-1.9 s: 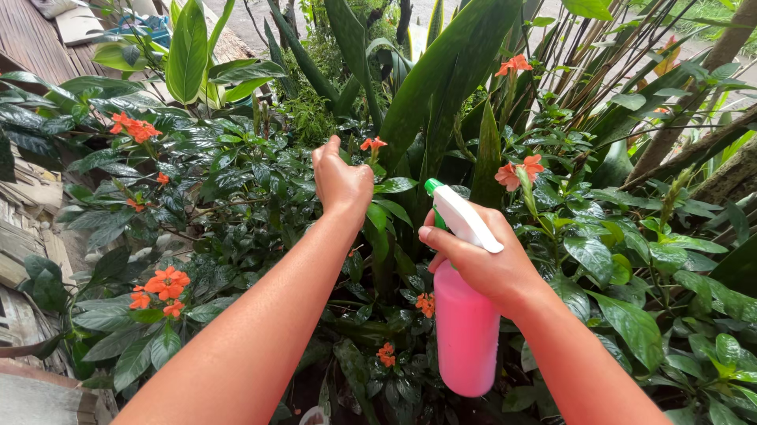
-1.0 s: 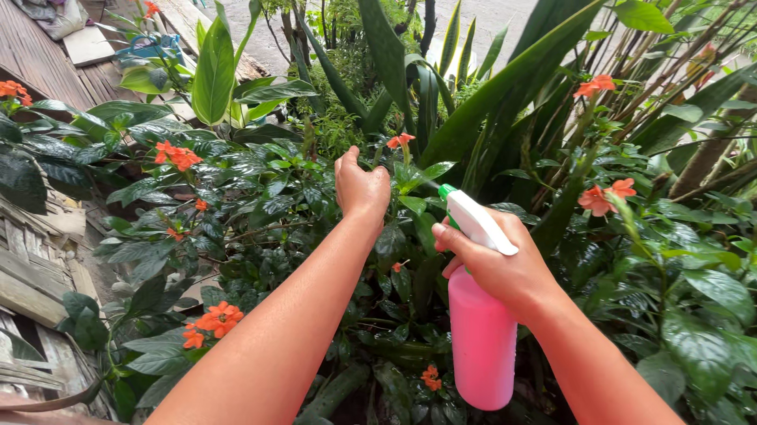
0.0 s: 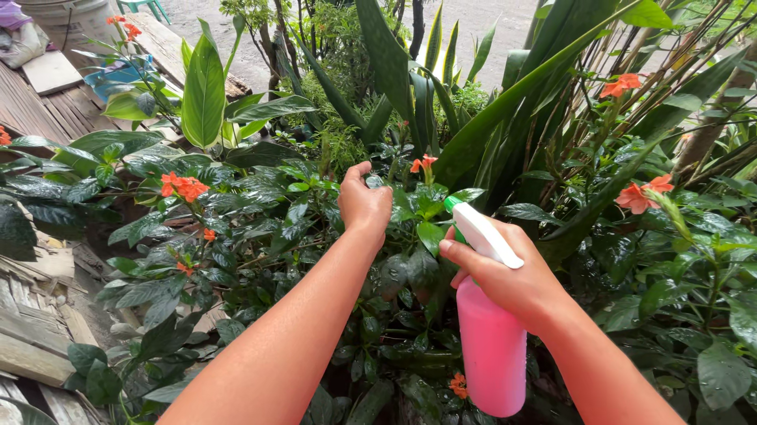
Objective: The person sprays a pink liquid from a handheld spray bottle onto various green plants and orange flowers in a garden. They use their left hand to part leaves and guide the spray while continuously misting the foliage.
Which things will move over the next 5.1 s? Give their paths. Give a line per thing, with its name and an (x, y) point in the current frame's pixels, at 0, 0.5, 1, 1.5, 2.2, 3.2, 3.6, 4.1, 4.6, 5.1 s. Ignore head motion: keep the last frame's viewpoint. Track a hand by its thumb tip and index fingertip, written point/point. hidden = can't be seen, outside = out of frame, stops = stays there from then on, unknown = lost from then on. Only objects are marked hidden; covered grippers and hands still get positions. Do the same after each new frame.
pink spray bottle: (490, 322) (465, 325) (454, 321) (431, 315) (380, 302) (300, 272) (303, 273) (300, 286) (301, 294) (323, 298)
left hand: (384, 192)/(367, 168) (367, 199)/(359, 183) (341, 192)/(334, 185) (308, 205)/(290, 186) (262, 219)/(243, 202) (211, 204)/(176, 195) (213, 210)/(180, 196) (206, 224)/(188, 218) (209, 239)/(195, 232) (226, 239)/(208, 236)
right hand: (443, 245)/(449, 243) (419, 248)/(422, 248) (398, 245)/(407, 250) (369, 248)/(379, 250) (310, 241)/(328, 246) (235, 226)/(250, 224) (239, 230)/(255, 232) (236, 238)/(252, 240) (236, 246)/(254, 248) (264, 249)/(278, 251)

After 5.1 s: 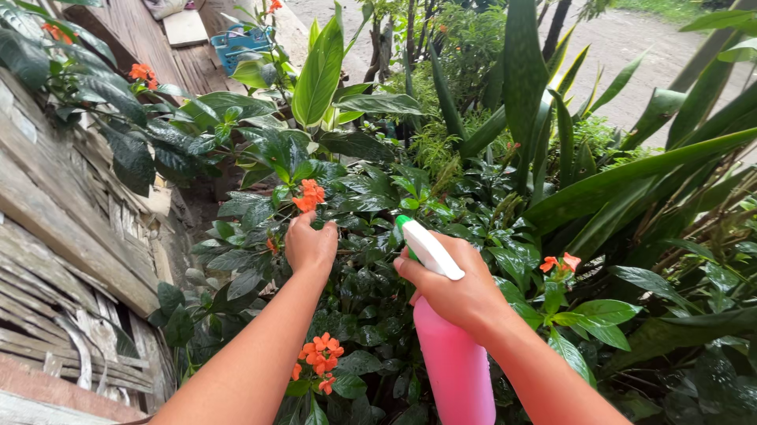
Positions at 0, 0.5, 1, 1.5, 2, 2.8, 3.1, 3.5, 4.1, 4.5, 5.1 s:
pink spray bottle: (448, 335) (486, 361) (541, 384) (581, 409) outside outside outside outside outside outside outside
left hand: (330, 223)/(312, 215) (346, 198)/(331, 196) (399, 195)/(366, 186) (425, 204)/(401, 188) (444, 211)/(417, 187) (452, 220)/(423, 201) (458, 225)/(417, 200) (452, 219)/(421, 199) (447, 227)/(417, 214) (494, 235)/(482, 219) (571, 261)/(550, 245)
right hand: (399, 263)/(408, 267) (428, 283)/(439, 290) (497, 284)/(501, 294) (533, 305)/(535, 308) (578, 327)/(580, 332) (575, 325)/(581, 330) (574, 328)/(577, 332) (580, 340)/(581, 341) (618, 354)/(611, 346) (631, 358)/(615, 348) (650, 368)/(641, 360)

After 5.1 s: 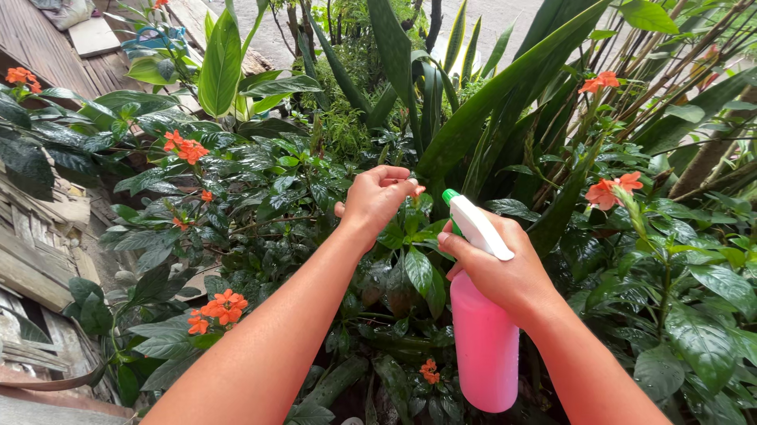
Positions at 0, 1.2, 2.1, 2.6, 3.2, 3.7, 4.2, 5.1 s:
pink spray bottle: (483, 316) (553, 376) outside outside outside outside outside outside
left hand: (414, 184)/(406, 178) (423, 223)/(426, 214) (510, 230)/(502, 200) (540, 245)/(535, 210) (577, 243)/(574, 210) (603, 250)/(601, 216) (609, 250)/(615, 219) (623, 226)/(625, 214)
right hand: (442, 238)/(445, 238) (511, 288)/(515, 286) (630, 326)/(632, 320) (662, 338)/(657, 341) (689, 341)/(688, 338) (692, 342)/(693, 340) (691, 328)/(689, 328) (686, 323)/(687, 318)

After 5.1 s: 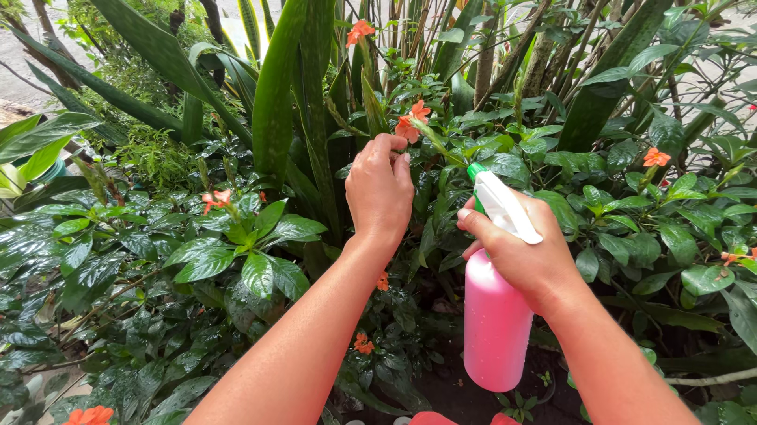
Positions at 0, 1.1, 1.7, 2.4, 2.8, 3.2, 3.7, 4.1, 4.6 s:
pink spray bottle: (498, 293) (517, 303) (532, 332) (603, 350) (652, 344) (671, 352) (700, 365) (697, 365) (694, 354)
left hand: (403, 158)/(399, 147) (436, 171)/(439, 126) (453, 175)/(456, 144) (543, 183)/(527, 162) (566, 203)/(550, 172) (587, 221)/(561, 181) (590, 239)/(576, 195) (564, 240)/(562, 200) (550, 228)/(548, 203)
right hand: (462, 219)/(465, 212) (513, 209)/(512, 215) (529, 238)/(530, 241) (574, 260)/(572, 263) (621, 261)/(616, 258) (639, 271)/(634, 263) (668, 275)/(656, 274) (652, 286)/(635, 275) (661, 270)/(651, 266)

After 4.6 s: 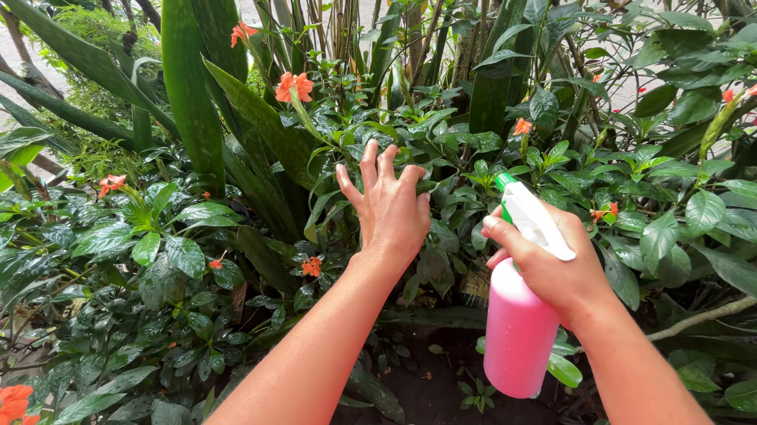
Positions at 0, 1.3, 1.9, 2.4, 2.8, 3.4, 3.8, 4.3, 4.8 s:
pink spray bottle: (523, 302) (522, 305) (534, 311) (526, 310) (524, 303) (522, 294) (498, 293) (476, 283) (459, 271)
left hand: (424, 202)/(420, 179) (404, 201)/(408, 187) (446, 200)/(424, 166) (433, 197)/(420, 174) (435, 195)/(425, 177) (427, 194)/(419, 177) (407, 189)/(401, 171) (387, 177)/(375, 167) (353, 167)/(349, 151)
right hand: (490, 226)/(492, 225) (490, 226)/(495, 224) (499, 232)/(502, 232) (489, 232)/(494, 234) (509, 214)/(510, 214) (521, 207)/(523, 210) (469, 217)/(473, 211) (431, 219)/(437, 213) (417, 209)/(425, 206)

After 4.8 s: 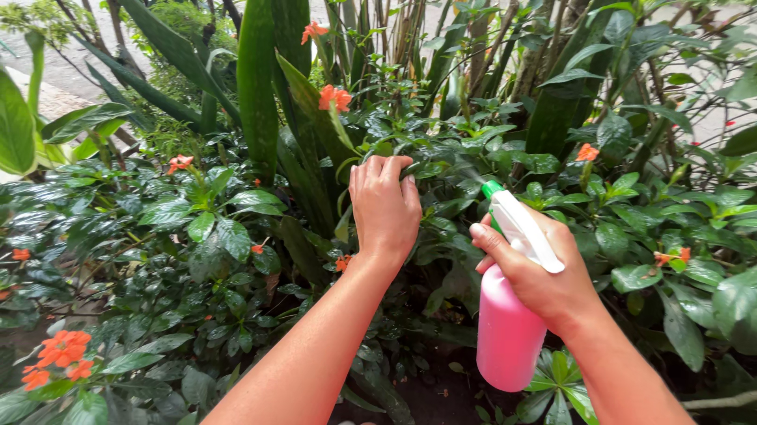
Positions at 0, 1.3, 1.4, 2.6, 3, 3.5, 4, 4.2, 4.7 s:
pink spray bottle: (512, 302) (421, 284) (423, 289) (416, 271) (424, 274) (421, 266) (416, 265) (419, 270) (443, 285)
left hand: (409, 180)/(407, 164) (370, 172)/(367, 166) (370, 170)/(366, 164) (380, 154)/(365, 111) (382, 150)/(371, 112) (380, 158)/(367, 103) (364, 153)/(363, 109) (362, 156)/(363, 112) (371, 166)/(381, 114)
right hand: (475, 232)/(481, 229) (393, 219)/(403, 213) (396, 216)/(407, 213) (400, 187)/(406, 188) (399, 192)/(410, 190) (395, 187)/(405, 186) (386, 189)/(398, 190) (390, 195)/(402, 194) (421, 201)/(431, 206)

